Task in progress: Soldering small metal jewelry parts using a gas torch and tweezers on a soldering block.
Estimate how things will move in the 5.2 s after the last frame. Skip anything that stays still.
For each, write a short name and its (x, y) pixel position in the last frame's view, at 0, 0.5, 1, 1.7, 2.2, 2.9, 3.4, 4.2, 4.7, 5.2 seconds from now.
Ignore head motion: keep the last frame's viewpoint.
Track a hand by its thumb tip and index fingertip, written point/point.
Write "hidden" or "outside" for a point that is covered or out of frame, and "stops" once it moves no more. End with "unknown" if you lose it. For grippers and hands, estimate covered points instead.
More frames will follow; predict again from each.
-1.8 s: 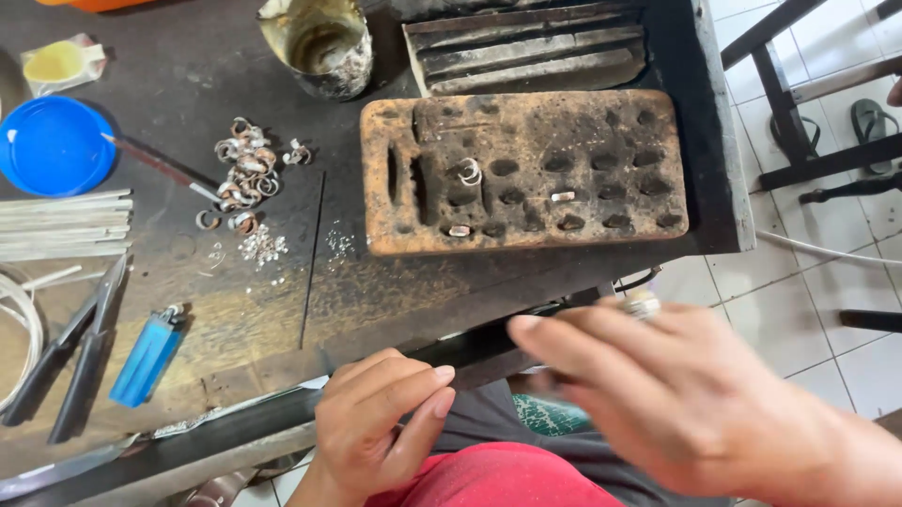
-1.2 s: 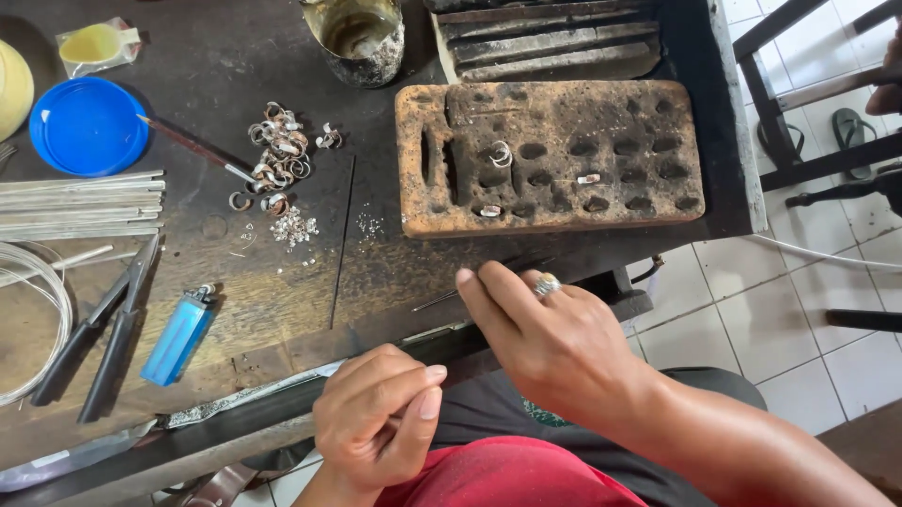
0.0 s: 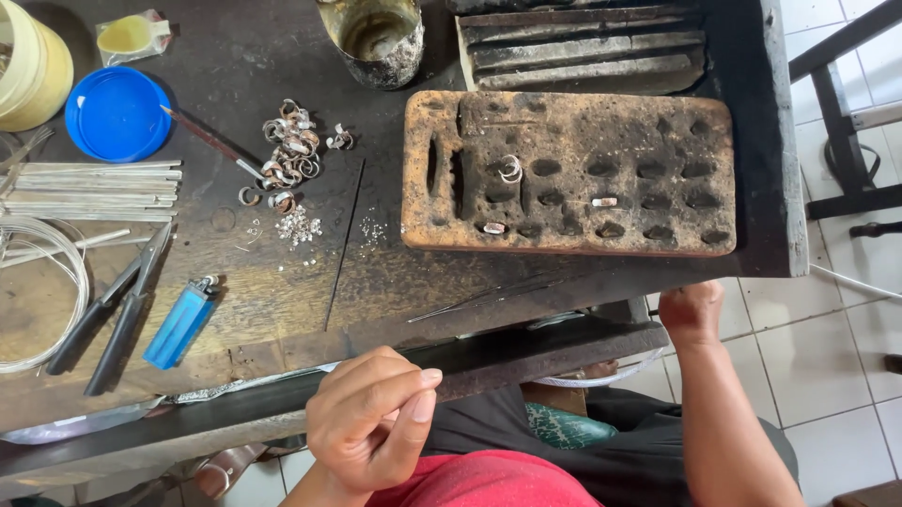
blue lighter: (180, 325) (180, 325) (200, 313) (529, 437) (553, 470) (488, 360) (495, 346) (552, 371) (587, 459) (547, 391)
gas torch with curved neck: hidden (831, 272) outside (680, 337) (634, 346) (655, 362) (616, 373) (651, 362) (683, 362) (675, 364)
left hand: (424, 392)/(432, 377) (379, 428)/(390, 406) (204, 346)/(185, 315) (550, 474)/(567, 423) (600, 494)/(621, 453) (514, 364)/(534, 333) (433, 262)/(557, 340) (539, 309)/(611, 381) (637, 493)/(663, 463) (590, 414)/(603, 374)
right hand: (685, 287)/(701, 292) (767, 284)/(777, 282) (838, 414)/(843, 394) (645, 458)/(642, 445) (614, 495)/(601, 476) (617, 462)/(613, 433) (594, 470)/(587, 482) (617, 465)/(607, 462) (641, 497)/(615, 432) (629, 470)/(615, 469)

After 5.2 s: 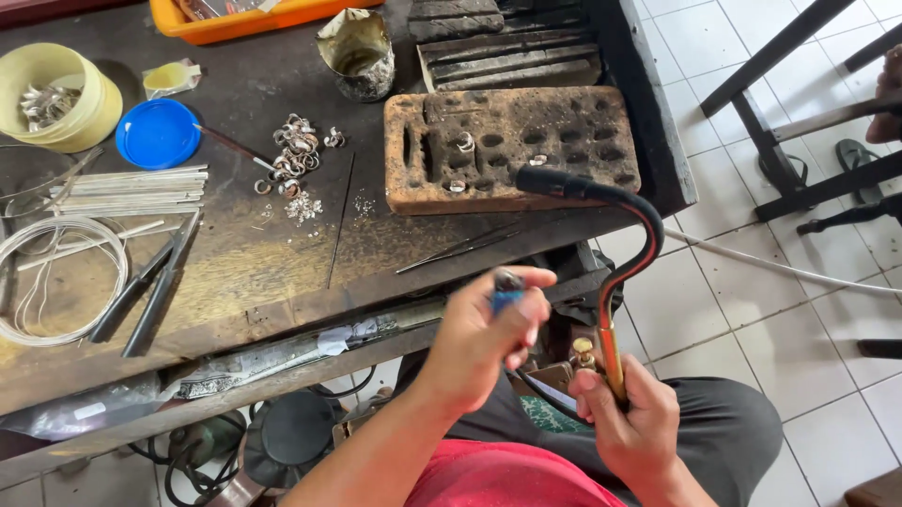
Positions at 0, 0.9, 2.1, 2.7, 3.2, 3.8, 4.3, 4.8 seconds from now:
blue lighter: (507, 296) (484, 264) (222, 276) (233, 256) stops
gas torch with curved neck: (612, 282) (579, 310) (707, 268) (699, 273) (676, 280) (674, 276) (679, 277) (662, 276)
thin metal soldering pick: (341, 220) (341, 220) (341, 220) (341, 220) (341, 220) (338, 225) (335, 239) (280, 271)
left hand: (539, 300)/(550, 283) (430, 211)/(528, 259) (216, 298)/(207, 254) (291, 280)/(257, 258) (350, 316)/(331, 284) (352, 303)/(353, 288) (328, 309)/(324, 293) (299, 259)/(298, 248)
right hand: (588, 373)/(580, 381) (569, 385)/(566, 397) (676, 331)/(676, 325) (671, 335)/(682, 352) (663, 346)/(674, 348) (662, 345)/(671, 350) (660, 341)/(661, 352) (651, 341)/(658, 358)

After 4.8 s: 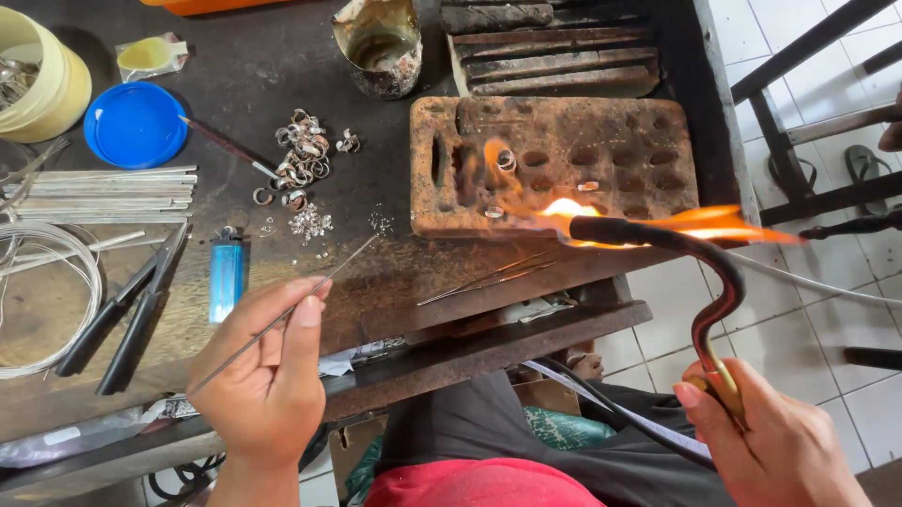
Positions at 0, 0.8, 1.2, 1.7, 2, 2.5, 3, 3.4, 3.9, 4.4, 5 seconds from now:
gas torch with curved neck: (709, 318) (827, 332) (786, 327) (798, 328) (734, 318) (721, 318) (719, 321) (715, 330) (768, 326) (720, 328) (729, 327)
thin metal soldering pick: (286, 313) (426, 205) (426, 180) (343, 179) (364, 298) (411, 298) (416, 286) (421, 276) (425, 280) (429, 282) (421, 286)
left hand: (310, 302)/(309, 288) (443, 207)/(453, 191) (439, 183)/(448, 164) (373, 175)/(377, 160) (380, 290)/(387, 275) (423, 299)/(423, 284) (425, 299)/(428, 285) (428, 295)/(431, 281) (433, 293)/(436, 282) (436, 293)/(440, 282) (430, 295)/(430, 285)
right hand: (694, 391)/(697, 407) (737, 371)/(715, 406) (715, 380)/(702, 409) (731, 380)/(709, 408) (717, 388)/(708, 381) (706, 389)/(724, 389) (699, 387)/(710, 387) (698, 386)/(711, 385) (720, 380)/(730, 398) (700, 390)/(713, 394) (704, 397)/(715, 391)

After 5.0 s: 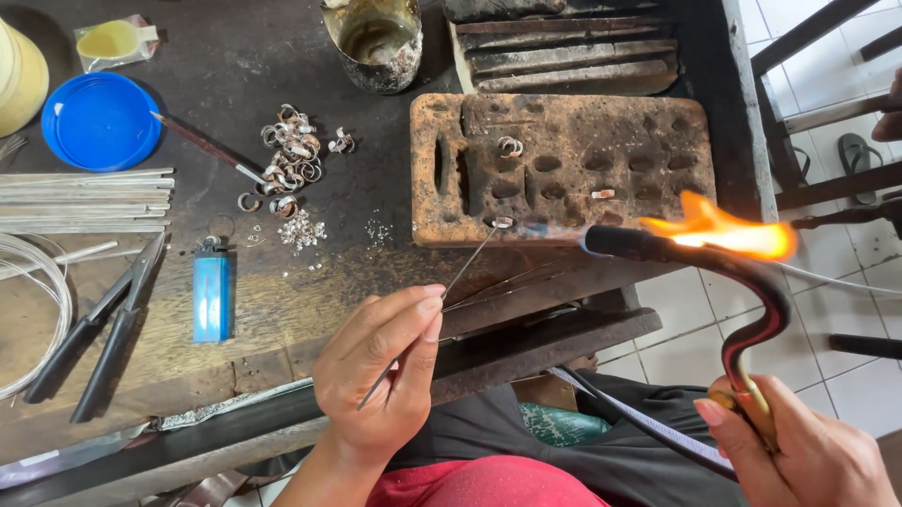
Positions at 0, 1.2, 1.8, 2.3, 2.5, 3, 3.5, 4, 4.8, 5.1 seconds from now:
gas torch with curved neck: (741, 339) (738, 340) (735, 333) (764, 333) (729, 334) (756, 331) (725, 335) (719, 338) (718, 338) (727, 336)
left hand: (435, 320)/(435, 310) (434, 318)/(434, 308) (434, 322)/(434, 312) (434, 320)/(434, 310) (436, 322)/(439, 311) (434, 322)/(434, 312) (444, 321)/(449, 311) stops
right hand: (715, 411)/(725, 405) (714, 416)/(723, 414) (716, 414)/(724, 408) (732, 411)/(742, 415) (712, 416)/(716, 409) (725, 405)/(739, 427) (708, 415)/(712, 409) (702, 411)/(708, 403) (698, 410)/(705, 407) (704, 409)/(708, 400)

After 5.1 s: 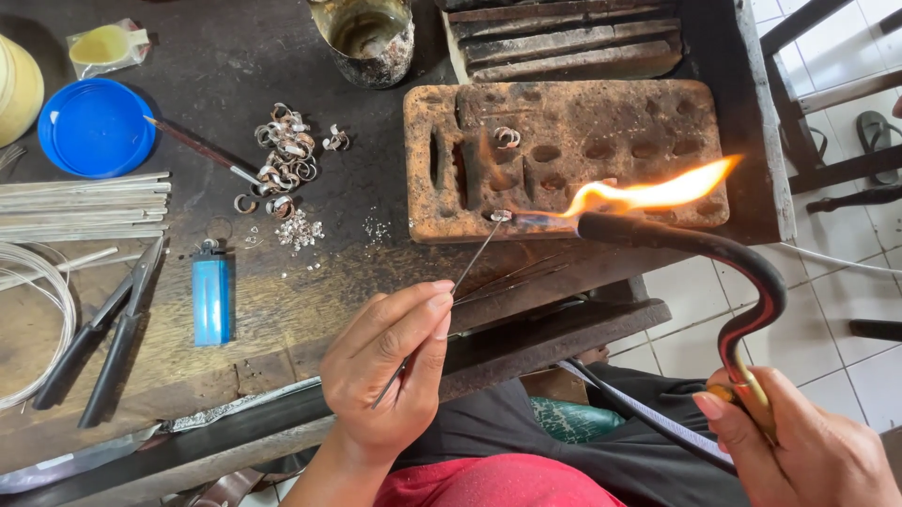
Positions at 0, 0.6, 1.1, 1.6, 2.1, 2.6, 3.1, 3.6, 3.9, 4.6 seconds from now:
gas torch with curved neck: (737, 327) (739, 331) (725, 316) (722, 318) (722, 317) (730, 327) (824, 321) (731, 323) (735, 321) (759, 322)
right hand: (714, 402)/(719, 393) (719, 410)/(726, 405) (713, 404)/(722, 414) (712, 410)/(727, 418) (710, 406)/(730, 414) (718, 412)/(720, 405) (763, 392)/(763, 429) (726, 403)/(737, 412) (717, 405)/(726, 398) (731, 401)/(736, 401)

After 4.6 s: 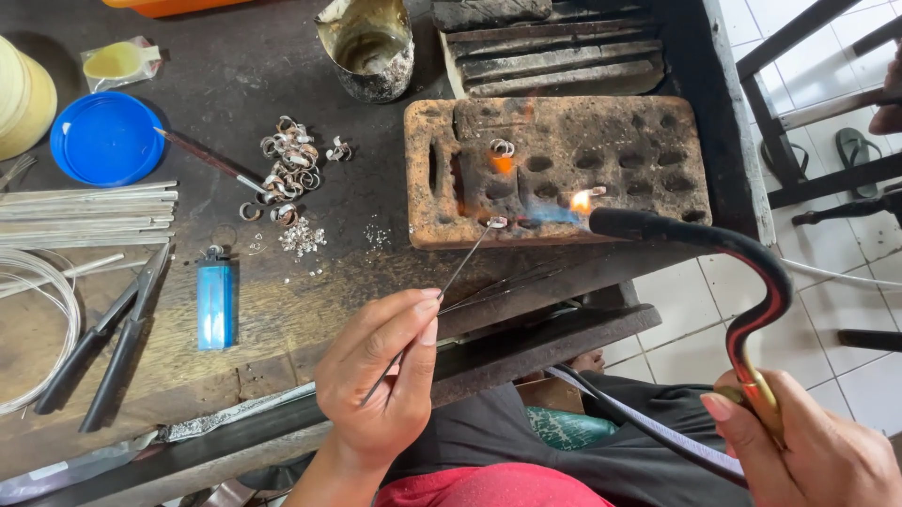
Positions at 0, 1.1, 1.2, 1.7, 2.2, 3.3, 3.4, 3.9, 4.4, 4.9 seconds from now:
gas torch with curved neck: (744, 324) (739, 323) (735, 329) (726, 325) (761, 320) (729, 333) (718, 332) (732, 327) (720, 329) (723, 329)

